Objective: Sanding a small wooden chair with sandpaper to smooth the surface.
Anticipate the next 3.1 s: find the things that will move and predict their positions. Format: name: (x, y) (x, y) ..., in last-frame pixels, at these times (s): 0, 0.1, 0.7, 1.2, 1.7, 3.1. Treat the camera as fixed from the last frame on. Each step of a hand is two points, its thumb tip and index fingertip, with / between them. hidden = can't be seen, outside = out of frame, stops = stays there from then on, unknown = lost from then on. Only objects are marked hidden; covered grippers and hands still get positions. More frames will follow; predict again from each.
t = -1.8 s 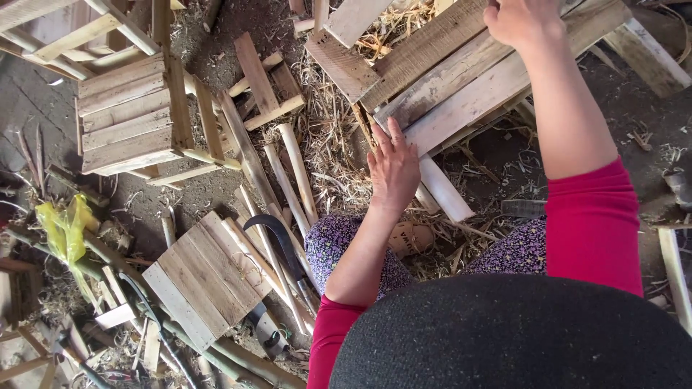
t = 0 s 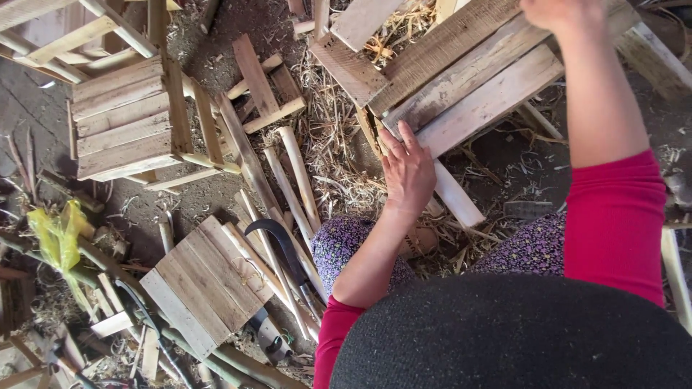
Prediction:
small brown piece of sandpaper: hidden (509, 15) (460, 34) (358, 66) (366, 65) (511, 105)
left hand: (426, 147)/(401, 122) (426, 147)/(400, 123) (424, 143)/(395, 120) (427, 143)/(399, 120) (432, 143)/(407, 122) (440, 146)/(420, 120)

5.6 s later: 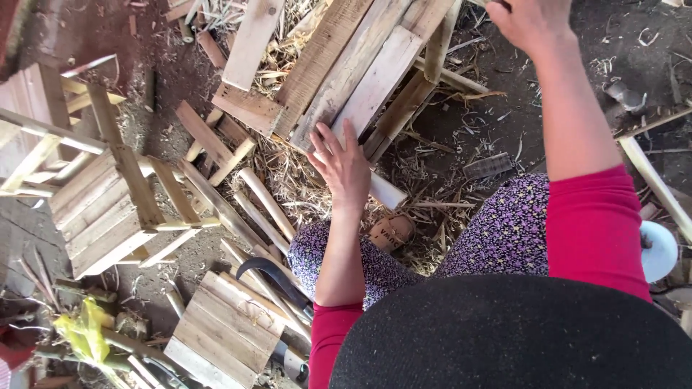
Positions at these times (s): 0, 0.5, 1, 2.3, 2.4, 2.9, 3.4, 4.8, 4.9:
small brown piece of sandpaper: (501, 4) (548, 10) hidden (386, 169) (382, 166) (374, 165) (378, 166) (300, 180) (306, 186)
left hand: (348, 158)/(345, 117) (330, 142)/(325, 113) (284, 133)/(263, 152) (327, 153)/(320, 137) (329, 153)/(318, 138) (328, 154)/(315, 141) (328, 155)/(315, 140) (294, 184)/(296, 186) (296, 185)/(291, 185)
right hand: outside/(514, 15) (541, 18)/(548, 5) (459, 23)/(468, 36) (401, 181)/(384, 174) (399, 180)/(379, 174) (389, 180)/(373, 170) (397, 170)/(378, 166) (360, 147)/(355, 146) (358, 148)/(355, 140)

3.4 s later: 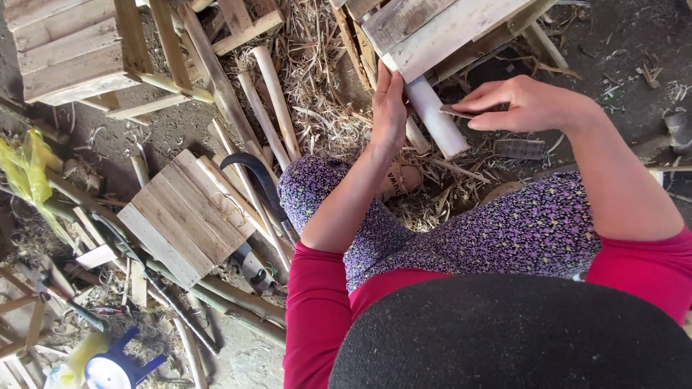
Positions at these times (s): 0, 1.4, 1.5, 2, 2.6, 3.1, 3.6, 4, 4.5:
small brown piece of sandpaper: (456, 112) (358, 92) (358, 102) (384, 85) (401, 86) (384, 77) outside outside outside
left hand: (401, 74)/(389, 49) (350, 94)/(351, 97) (347, 96)/(343, 94) (383, 94)/(379, 73) (408, 111)/(408, 88) (371, 88)/(383, 70) outside outside outside
right hand: (478, 125)/(455, 112) (456, 80)/(445, 77) (450, 81)/(448, 69) (411, 129)/(418, 91) (421, 110)/(425, 80) (457, 67)/(454, 46) (461, 63)/(478, 44) (463, 65)/(480, 53) (472, 51)/(487, 35)

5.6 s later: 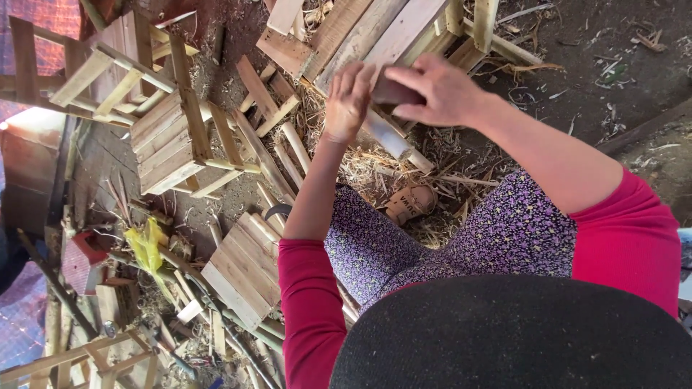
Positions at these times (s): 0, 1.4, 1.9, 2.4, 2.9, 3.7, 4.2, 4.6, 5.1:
small brown piece of sandpaper: (395, 88) (433, 25) (420, 48) (433, 21) (417, 28) (358, 93) (356, 95) (358, 84) (358, 92)
left hand: (374, 85)/(373, 67) (384, 96)/(399, 64) (385, 95)/(399, 65) (375, 106)/(389, 73) (332, 127)/(293, 119) (323, 129)/(348, 115) (325, 130)/(352, 116) stops
right hand: (397, 110)/(384, 74) (427, 33)/(429, 23) (422, 40)/(425, 29) (426, 30)/(431, 20) (417, 36)/(418, 13) (360, 95)/(359, 79) (357, 104)/(350, 88) (357, 94)/(357, 77) (358, 105)/(361, 74)

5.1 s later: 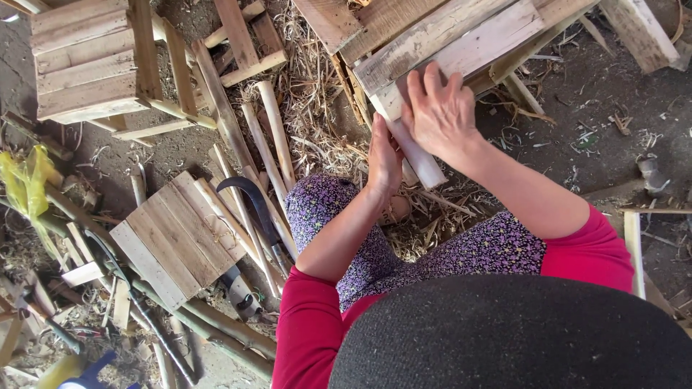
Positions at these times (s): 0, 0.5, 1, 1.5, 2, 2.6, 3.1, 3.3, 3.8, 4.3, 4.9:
small brown piece of sandpaper: (411, 85) (402, 95) (438, 73) (447, 73) (504, 29) (505, 31) outside outside outside outside outside
left hand: (374, 117)/(388, 111) (375, 118)/(383, 109) (379, 120)/(383, 111) (382, 117)/(378, 110) (389, 117)/(381, 113) (393, 117)/(387, 113) (391, 120)/(395, 108) (394, 119)/(389, 108) (398, 119)/(390, 110) (398, 121)/(401, 108) (405, 119)/(400, 109)
right hand: (406, 99)/(421, 67) (402, 108)/(407, 74) (436, 83)/(442, 65) (449, 78)/(456, 52) (504, 40)/(512, 17) (505, 42)/(513, 17) (606, 0)/outside (583, 12)/outside outside outside (595, 13)/outside

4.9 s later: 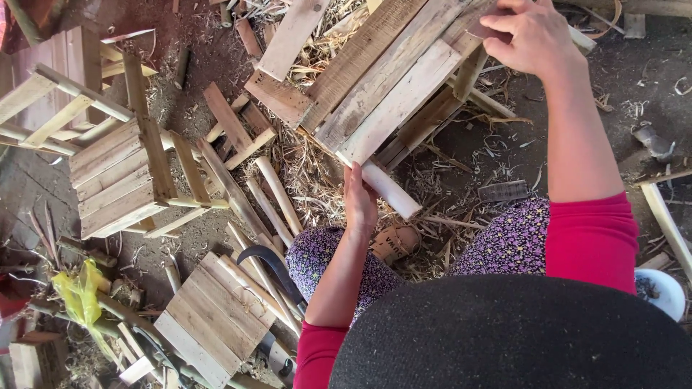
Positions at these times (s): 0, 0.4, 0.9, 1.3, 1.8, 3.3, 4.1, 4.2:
small brown piece of sandpaper: (487, 26) (487, 35) (483, 42) (477, 45) (476, 49) (481, 60) (516, 15) (513, 13)
left hand: (356, 165)/(355, 155) (357, 164)/(351, 156) (356, 164)/(346, 159) (358, 163)/(347, 160) (360, 163)/(348, 161) (375, 157)/(362, 156) (376, 174)/(376, 161) (376, 174)/(376, 162)
right hand: (489, 38)/(484, 19) (495, 51)/(486, 30) (490, 58)/(482, 29) (484, 61)/(477, 30) (489, 51)/(480, 34) (494, 72)/(497, 57) (526, 14)/(522, 10) (527, 18)/(522, 10)

